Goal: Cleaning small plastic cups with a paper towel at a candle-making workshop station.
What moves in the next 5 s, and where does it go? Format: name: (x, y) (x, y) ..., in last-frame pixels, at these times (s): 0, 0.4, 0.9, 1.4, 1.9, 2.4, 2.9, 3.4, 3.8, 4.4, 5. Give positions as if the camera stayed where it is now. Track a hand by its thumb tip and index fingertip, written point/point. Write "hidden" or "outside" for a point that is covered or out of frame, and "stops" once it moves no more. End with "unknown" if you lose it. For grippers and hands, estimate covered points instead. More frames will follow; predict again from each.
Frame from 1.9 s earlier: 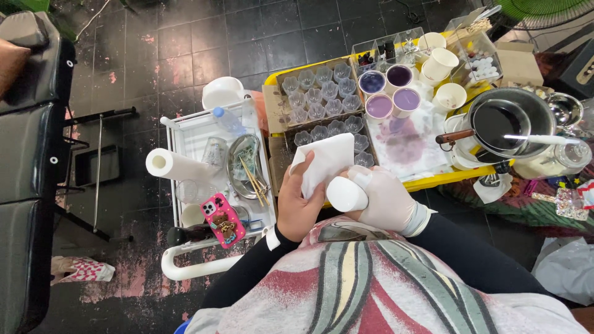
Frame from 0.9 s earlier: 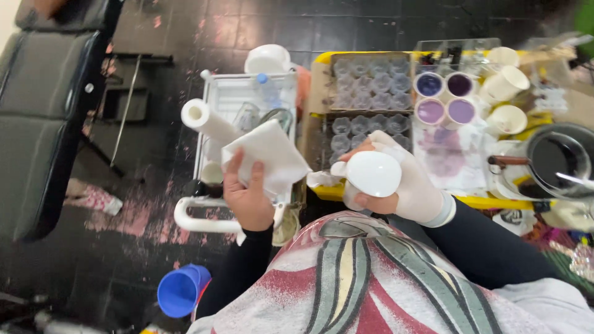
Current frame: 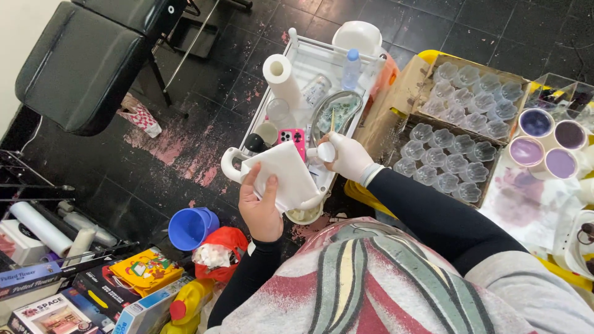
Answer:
white paper towel: (286, 174) (294, 167) (305, 165) (369, 169) (520, 207) (564, 213) (574, 204) (590, 197) outside outside outside
white spray bottle: (324, 153) (319, 150) (323, 152) (338, 152) (359, 152) stops
small clear plastic cup: (447, 71) (447, 71) (447, 71) (447, 71) (447, 71) (447, 71) (428, 80) (438, 80) (529, 124) (580, 165) outside
left hand: (273, 180)/(260, 166) (283, 170)/(271, 155) (292, 167)/(281, 152) (358, 165)/(351, 147) (501, 214)/(510, 201) (504, 184)/(504, 175) (434, 88)/(422, 72) (443, 92)/(426, 76) (540, 135)/(528, 120) (545, 179)/(550, 171) outside
right hand: (323, 161)/(323, 144) (318, 159)/(315, 142) (320, 164)/(316, 141) (417, 151)/(381, 141) (524, 206)/(526, 200) (590, 209)/(581, 195) outside/(589, 189) outside outside outside outside

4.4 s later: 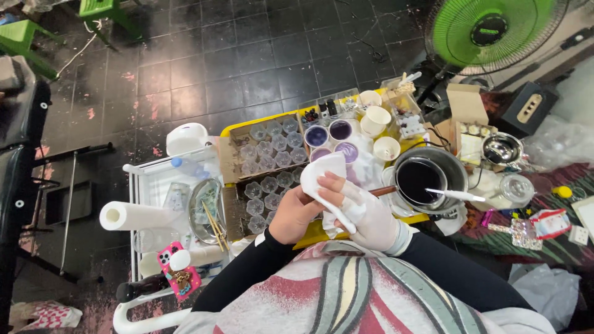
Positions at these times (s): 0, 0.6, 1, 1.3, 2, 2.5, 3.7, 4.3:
white paper towel: (325, 181) (360, 194) (368, 203) (353, 184) (365, 187) (339, 191) (343, 210) (362, 199)
small clear plastic cup: (325, 186) (369, 215) (365, 215) (336, 197) (333, 202) (330, 210) hidden (344, 209)
left hand: (324, 202)/(328, 190) (374, 227)/(373, 201) (369, 227)/(361, 198) (346, 207)/(336, 186) (334, 225)/(333, 186) (333, 217)/(332, 188) (333, 214)/(327, 181) (349, 230)/(330, 184)
right hand: (332, 219)/(320, 191) (393, 185)/(359, 193) (381, 181)/(364, 191) (363, 203)/(343, 180) (376, 191)/(373, 177) (346, 221)/(343, 198) (344, 228)/(340, 216) (361, 217)/(358, 189)

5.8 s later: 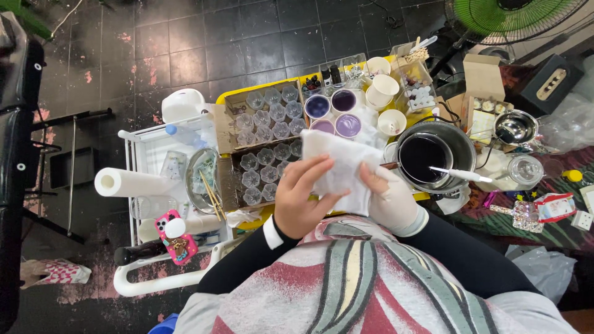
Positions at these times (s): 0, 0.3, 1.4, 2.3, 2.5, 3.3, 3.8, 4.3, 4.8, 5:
white paper towel: (343, 167) (344, 168) (321, 160) (336, 177) (340, 174) (344, 173) (345, 167) (317, 142) (320, 156) (343, 165)
small clear plastic cup: (334, 178) (317, 165) (308, 169) (242, 115) (244, 107) hidden hidden (236, 110) stops
small clear plastic cup: (255, 100) (255, 100) (255, 100) (255, 100) (255, 100) (255, 100) (256, 90) (287, 144) (282, 177) (297, 188)
left hand: (343, 191)/(328, 161) (326, 174)/(308, 146) (321, 178)/(310, 152) (255, 120)/(235, 105) (253, 113)/(239, 99) (274, 110)/(254, 96) (274, 103)/(254, 93) (312, 162)/(294, 145) (319, 187)/(291, 163) (317, 190)/(286, 167)
right hand: (367, 166)/(347, 166) (363, 175)/(341, 161) (332, 190)/(320, 154) (351, 164)/(335, 165) (355, 161)/(341, 165) (360, 160)/(347, 160) (363, 154)/(349, 156) (337, 173)/(316, 135) (323, 192)/(322, 147) (346, 168)/(340, 154)

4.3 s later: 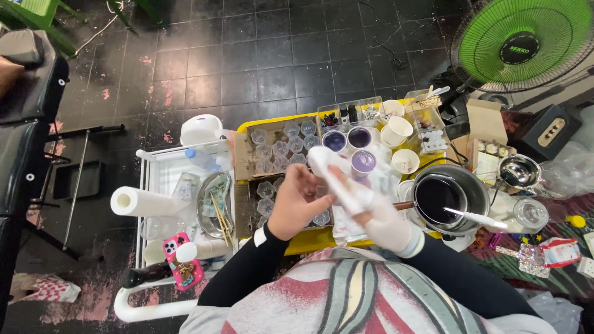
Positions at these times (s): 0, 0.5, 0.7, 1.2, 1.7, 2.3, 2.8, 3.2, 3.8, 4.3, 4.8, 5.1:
white paper towel: (336, 180) (340, 195) (358, 203) (366, 203) (375, 188) (354, 223) (350, 213) (359, 229) (348, 190) (342, 192) (353, 204) (348, 200)
small clear plastic cup: (320, 188) (325, 217) (341, 227) (372, 242) (364, 235) (339, 233) (356, 241) (354, 243) (340, 213) (335, 221) (334, 219) (341, 228)
left hand: (330, 198)/(312, 180) (338, 226)/(311, 200) (337, 229)/(307, 204) (372, 245)/(356, 224) (363, 238)/(344, 208) (328, 222)/(314, 204) (359, 245)/(329, 235) (362, 257)/(340, 201) (348, 222)/(317, 178) (343, 231)/(338, 195) (336, 230)/(333, 191) (346, 240)/(348, 205)
right hand: (354, 211)/(335, 173) (340, 230)/(343, 187) (362, 206)/(356, 192) (397, 193)/(362, 190) (387, 193)/(370, 182) (367, 251)/(355, 229) (375, 214)/(333, 210) (374, 215)/(346, 216) (358, 220)/(339, 187) (364, 231)/(339, 204) (378, 242)/(352, 217) (368, 235)/(344, 207)

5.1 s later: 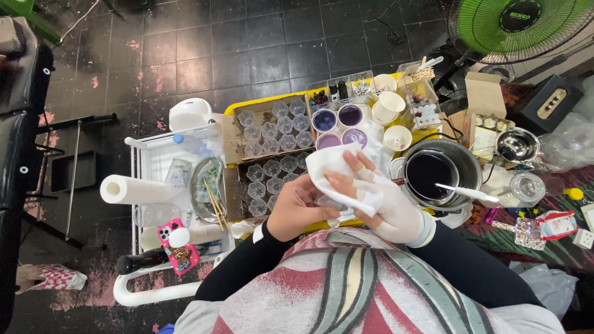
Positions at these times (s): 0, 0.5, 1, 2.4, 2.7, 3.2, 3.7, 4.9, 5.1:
white paper towel: (334, 173) (355, 176) (354, 210) (366, 184) (368, 183) (366, 183) (366, 181) (352, 179) (347, 190)
small clear plastic cup: (325, 199) (341, 194) (334, 195) (270, 114) (271, 113) hidden hidden (262, 114) (262, 114)
small clear plastic cup: (280, 109) (280, 109) (280, 109) (280, 109) (280, 109) (280, 109) (282, 103) (325, 195) (328, 196)
left hand: (335, 213)/(337, 178) (345, 215)/(340, 177) (348, 216)/(336, 178) (277, 120)/(267, 105) (281, 120)/(264, 109) (299, 117)/(280, 109) (292, 115)/(273, 107) (338, 199)/(334, 170) (341, 195)/(338, 167)
right hand: (356, 206)/(331, 179) (382, 166)/(355, 167) (354, 201)/(334, 179) (391, 176)/(368, 178) (392, 176)/(371, 175) (389, 177)/(368, 175) (390, 174)/(369, 171) (352, 199)/(354, 178) (346, 210)/(344, 193)

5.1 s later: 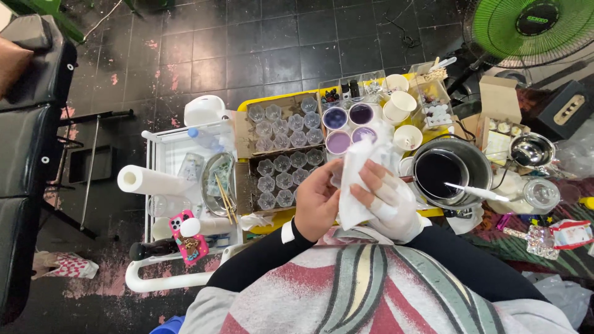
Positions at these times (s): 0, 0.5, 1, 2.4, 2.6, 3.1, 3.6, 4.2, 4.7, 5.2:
white paper towel: (355, 184) (363, 181) (358, 155) (376, 156) (377, 146) (331, 170) (346, 152) (453, 152) (549, 154) (552, 160)
small clear plastic cup: (338, 176) (341, 173) hidden (339, 173) (340, 167) hidden hidden (374, 158) (362, 158) (365, 156)
left hand: (349, 189)/(347, 162) (341, 186)/(352, 158) (338, 176)/(349, 150) (321, 156)/(344, 157) (324, 157)/(338, 151) (318, 151)/(344, 150) (355, 175)/(358, 148) (393, 182)/(377, 133) (387, 177)/(373, 155) (381, 158)/(371, 147)
right hand: (353, 205)/(352, 187) (366, 203)/(357, 196) (354, 188)/(345, 169) (390, 157)/(378, 157) (392, 151)/(379, 148) (347, 208)/(325, 178) (351, 189)/(351, 150) (458, 180)/(449, 141) (554, 183)/(548, 145) (561, 185)/(553, 151)

